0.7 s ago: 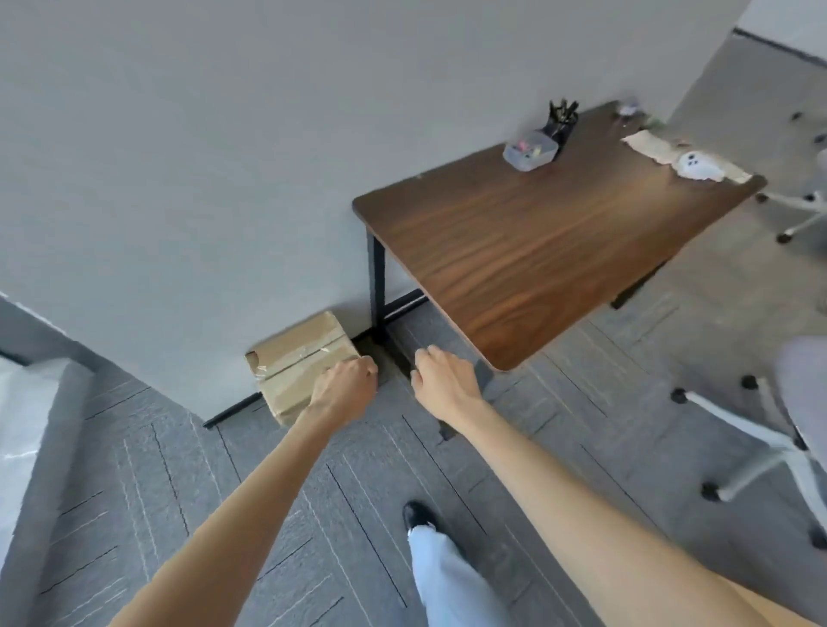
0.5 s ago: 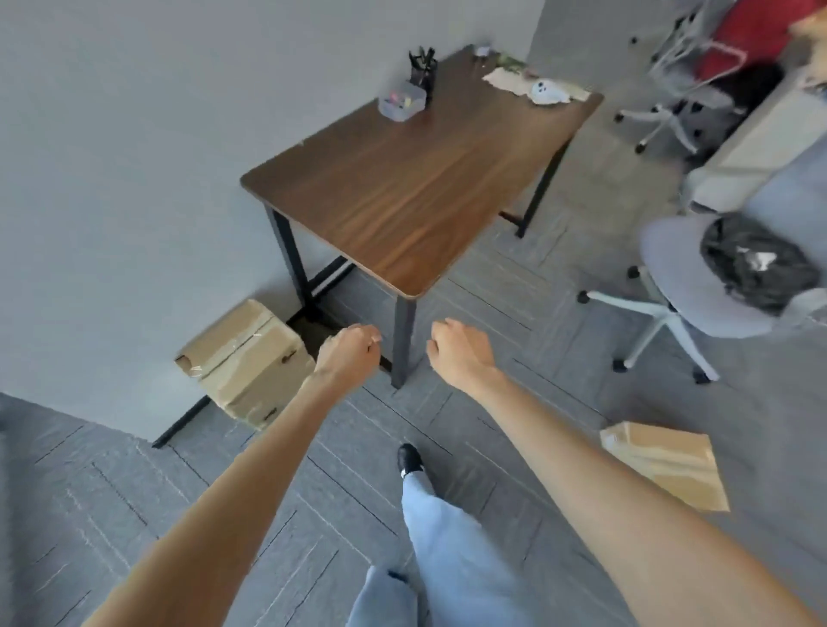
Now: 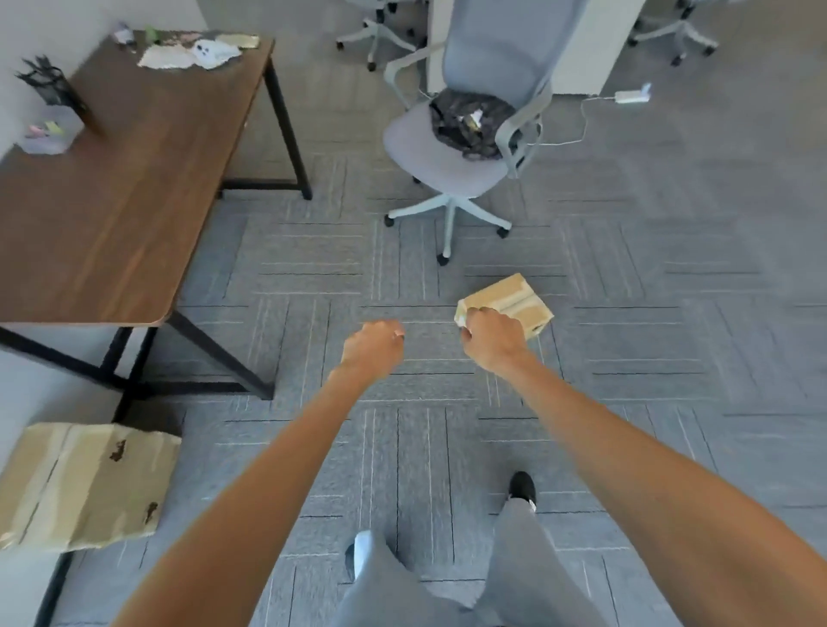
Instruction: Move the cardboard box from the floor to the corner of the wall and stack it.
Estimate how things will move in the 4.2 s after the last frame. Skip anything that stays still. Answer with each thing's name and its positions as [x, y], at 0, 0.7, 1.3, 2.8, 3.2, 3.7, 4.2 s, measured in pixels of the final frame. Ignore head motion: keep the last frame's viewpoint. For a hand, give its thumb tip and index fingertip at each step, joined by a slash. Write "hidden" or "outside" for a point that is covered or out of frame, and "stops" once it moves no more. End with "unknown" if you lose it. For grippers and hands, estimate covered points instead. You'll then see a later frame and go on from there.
taped brown cardboard box: [509, 308] [509, 308] [507, 314] [480, 279] [333, 337] [1, 466] outside
left hand: [390, 337]/[399, 341] [542, 307]/[541, 311] [501, 316]/[477, 304] [477, 285]/[416, 277] [320, 361]/[226, 385] outside outside
right hand: [465, 324]/[474, 329] [608, 300]/[610, 302] [532, 305]/[547, 293] [529, 270]/[553, 270] [384, 303]/[416, 289] [55, 406]/[115, 366] outside

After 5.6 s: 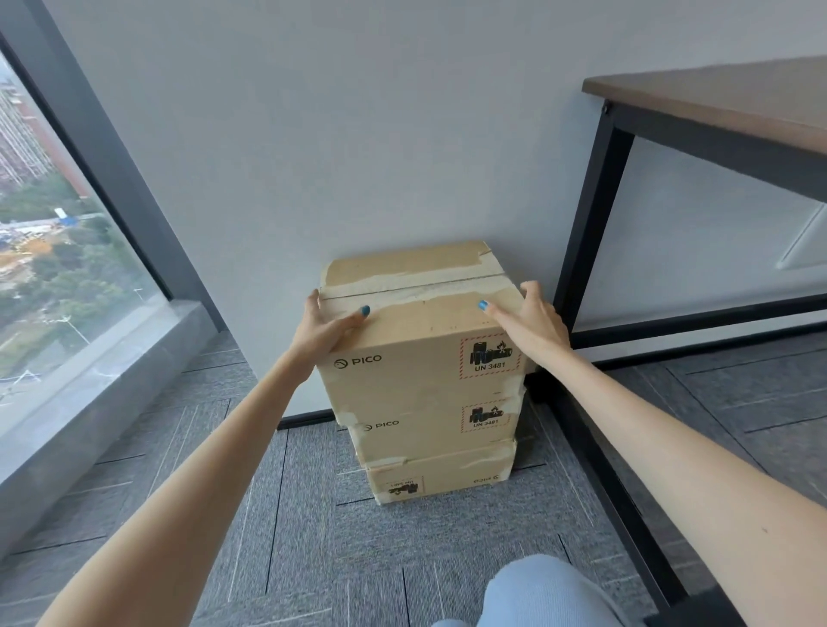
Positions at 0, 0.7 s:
left hand: [368, 309]/[325, 289] [372, 366]/[351, 298]
right hand: [483, 303]/[516, 294] [491, 334]/[505, 278]

